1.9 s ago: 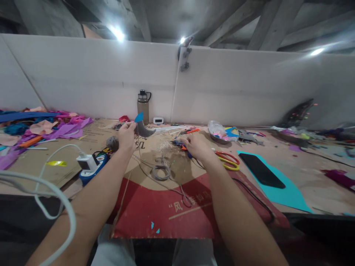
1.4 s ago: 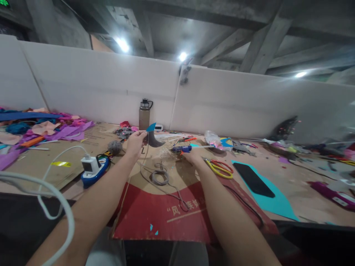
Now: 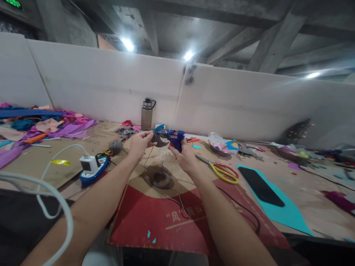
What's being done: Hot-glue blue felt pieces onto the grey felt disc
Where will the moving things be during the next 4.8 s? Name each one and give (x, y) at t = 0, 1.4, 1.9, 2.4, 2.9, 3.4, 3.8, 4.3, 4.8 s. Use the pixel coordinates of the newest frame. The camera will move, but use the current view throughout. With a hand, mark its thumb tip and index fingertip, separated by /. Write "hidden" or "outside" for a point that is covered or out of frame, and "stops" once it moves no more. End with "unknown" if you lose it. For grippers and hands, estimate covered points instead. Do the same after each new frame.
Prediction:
grey crescent with blue felt tip: (158, 138) (157, 137) (158, 137) (158, 135) (165, 139) (168, 140) (165, 141) (166, 141) (167, 143)
blue hot glue gun: (174, 137) (176, 137) (182, 136) (182, 155) (197, 158) stops
left hand: (156, 133)/(155, 134) (154, 132)/(153, 133) (154, 132)/(153, 133) (154, 133)/(154, 133) (160, 138)/(162, 137) (163, 137)/(165, 136) (163, 137)/(163, 138) stops
right hand: (171, 146)/(171, 141) (172, 145)/(172, 142) (177, 143)/(178, 139) (186, 151)/(188, 153) (162, 144)/(168, 140) (162, 142)/(166, 142) unknown

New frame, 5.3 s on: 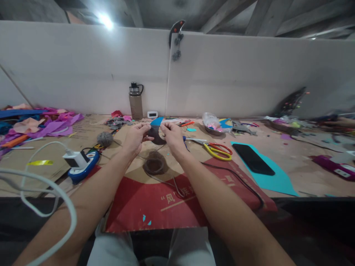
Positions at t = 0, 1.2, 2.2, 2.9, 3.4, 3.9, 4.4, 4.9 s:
grey crescent with blue felt tip: (156, 131) (157, 131) (158, 134) (156, 135) (158, 134) (159, 134) (149, 123) (134, 114)
coil of grey yarn: (154, 165) (154, 165) (154, 165) (154, 165) (154, 165) (154, 165) (154, 167) (150, 173)
left hand: (152, 126)/(151, 126) (153, 125)/(151, 125) (157, 131)/(154, 125) (156, 133)/(156, 125) (159, 132)/(158, 125) (158, 129)/(159, 130) (145, 121)/(145, 122) (124, 111)/(125, 114)
right hand: (160, 125)/(160, 128) (160, 126)/(164, 131) (159, 127)/(160, 130) (156, 128)/(158, 130) (159, 126)/(162, 127) (161, 126)/(163, 125) (145, 143)/(147, 140) (133, 168)/(129, 171)

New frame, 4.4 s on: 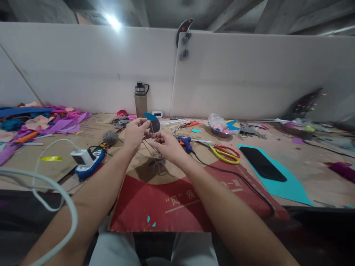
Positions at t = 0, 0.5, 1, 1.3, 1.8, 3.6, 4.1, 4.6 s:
grey crescent with blue felt tip: (154, 123) (140, 113) (140, 113) (159, 124) (160, 125) (146, 121) stops
blue hot glue gun: (185, 142) (185, 142) (185, 142) (185, 142) (185, 142) (180, 138) (178, 115) (170, 121)
coil of grey yarn: (159, 167) (153, 173) (154, 169) stops
left hand: (151, 121)/(150, 122) (131, 110)/(131, 113) (139, 114)/(137, 115) (156, 124)/(156, 123) (159, 124)/(157, 124) (144, 118)/(143, 119) stops
right hand: (151, 142)/(152, 140) (139, 168)/(134, 170) (170, 142)/(172, 142) (160, 132)/(167, 122) (167, 129)/(167, 125) (180, 143)/(181, 142) (176, 129)/(177, 121) (169, 131)/(166, 126)

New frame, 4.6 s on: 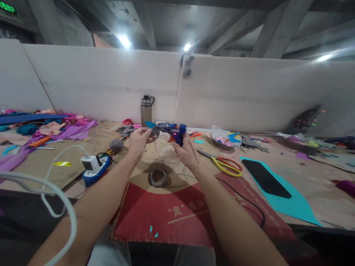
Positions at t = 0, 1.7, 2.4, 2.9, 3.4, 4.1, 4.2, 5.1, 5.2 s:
grey crescent with blue felt tip: (154, 132) (154, 130) (154, 131) (162, 133) (167, 140) stops
blue hot glue gun: (176, 133) (178, 131) (185, 146) (201, 150) stops
left hand: (152, 129)/(151, 130) (152, 129)/(151, 130) (153, 130)/(151, 130) (161, 136)/(160, 135) (166, 138)/(163, 138) (167, 138)/(165, 137) stops
right hand: (174, 141)/(171, 137) (175, 139)/(175, 127) (182, 145)/(188, 145) (165, 141)/(167, 140) (176, 136)/(174, 137) (175, 135)/(174, 139) (175, 135)/(174, 138) (170, 142)/(173, 143) (169, 142)/(173, 143)

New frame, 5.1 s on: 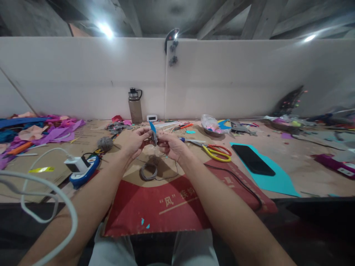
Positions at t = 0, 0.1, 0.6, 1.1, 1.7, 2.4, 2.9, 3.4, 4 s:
grey crescent with blue felt tip: (155, 135) (155, 135) (158, 134) (157, 137) (157, 137) (138, 128) (137, 126) (137, 130) (141, 133)
blue hot glue gun: (183, 140) (183, 140) (183, 140) (183, 140) (183, 140) (183, 140) (170, 142) (170, 127) (155, 125)
left hand: (154, 132)/(154, 131) (154, 131)/(154, 131) (160, 135)/(159, 133) (157, 133)/(158, 134) (157, 133)/(157, 133) (131, 123)/(131, 124) (127, 123)/(126, 123) (129, 125)/(128, 125) (134, 128)/(133, 128)
right hand: (156, 136)/(161, 137) (156, 135)/(160, 136) (158, 131)/(162, 134) (157, 132)/(162, 135) (158, 133)/(161, 136) (156, 142)/(158, 149) (178, 149)/(179, 147) (175, 137)/(176, 134) (162, 132)/(163, 129)

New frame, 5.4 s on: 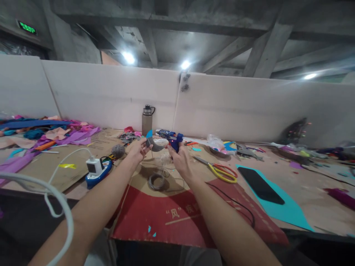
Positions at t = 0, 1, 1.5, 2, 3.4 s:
grey crescent with blue felt tip: hidden (166, 142) (164, 141) (161, 143) (157, 139)
blue hot glue gun: (173, 139) (187, 140) (186, 140) (184, 135) (173, 143)
right hand: (168, 145)/(169, 144) (171, 143)/(180, 142) (172, 143)/(180, 143) (180, 139)/(178, 141) (171, 144)/(169, 147)

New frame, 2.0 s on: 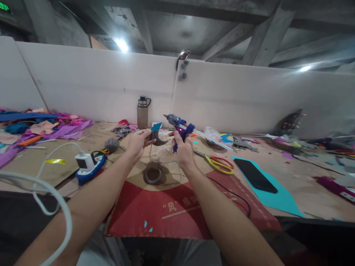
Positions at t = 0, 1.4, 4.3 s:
blue hot glue gun: (181, 127) (170, 135) (176, 144)
right hand: (177, 131)/(174, 133) (166, 137)/(165, 140) (174, 146)/(176, 149)

